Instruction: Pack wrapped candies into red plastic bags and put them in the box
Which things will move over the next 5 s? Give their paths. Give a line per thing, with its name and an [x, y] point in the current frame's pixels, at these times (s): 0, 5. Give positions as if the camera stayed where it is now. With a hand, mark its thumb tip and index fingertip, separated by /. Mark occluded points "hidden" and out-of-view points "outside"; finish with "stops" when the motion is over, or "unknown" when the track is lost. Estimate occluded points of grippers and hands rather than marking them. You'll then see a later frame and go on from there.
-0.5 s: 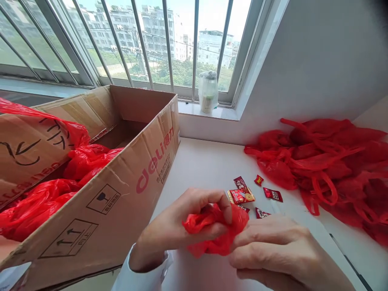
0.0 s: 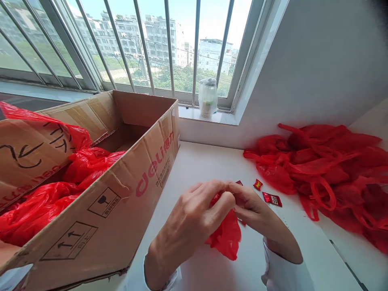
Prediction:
red plastic bag of candies: [224, 229] [146, 131]
left hand: [223, 197]/[224, 212] [194, 203]/[199, 189]
right hand: [223, 204]/[209, 197] [310, 203]/[297, 192]

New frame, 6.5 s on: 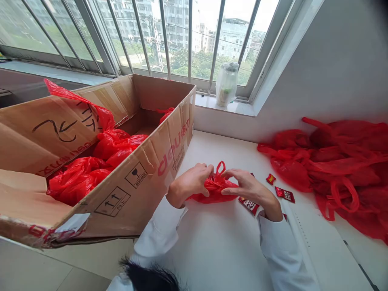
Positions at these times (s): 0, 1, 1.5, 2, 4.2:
red plastic bag of candies: [213, 189] [218, 193] [225, 178] [226, 204] [220, 181]
left hand: [204, 193]/[210, 182] [210, 185]/[216, 180] [212, 170]/[212, 168] [213, 231]/[221, 239] [218, 182]/[216, 183]
right hand: [223, 190]/[222, 184] [226, 182]/[224, 177] [263, 161]/[266, 154] [261, 207]/[251, 218] [227, 176]/[227, 176]

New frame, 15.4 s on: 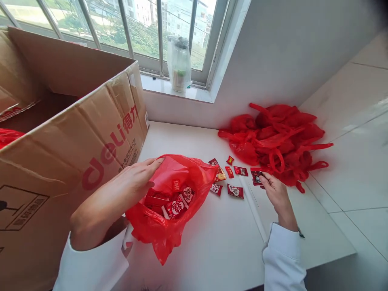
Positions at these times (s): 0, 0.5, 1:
dark red candy packet: [258, 177] [259, 180] [234, 178]
right hand: [262, 176]/[257, 173] [263, 179]/[257, 176] [245, 162]/[240, 161]

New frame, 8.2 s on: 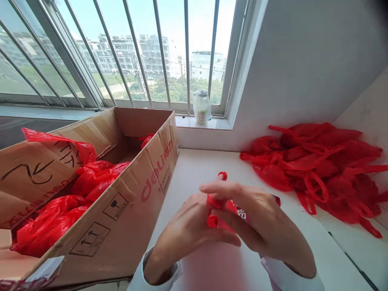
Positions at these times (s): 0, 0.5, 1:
red plastic bag of candies: [221, 214] [207, 221] [198, 223]
right hand: [222, 212]/[204, 193] [223, 186]/[221, 190] [224, 210]/[218, 212]

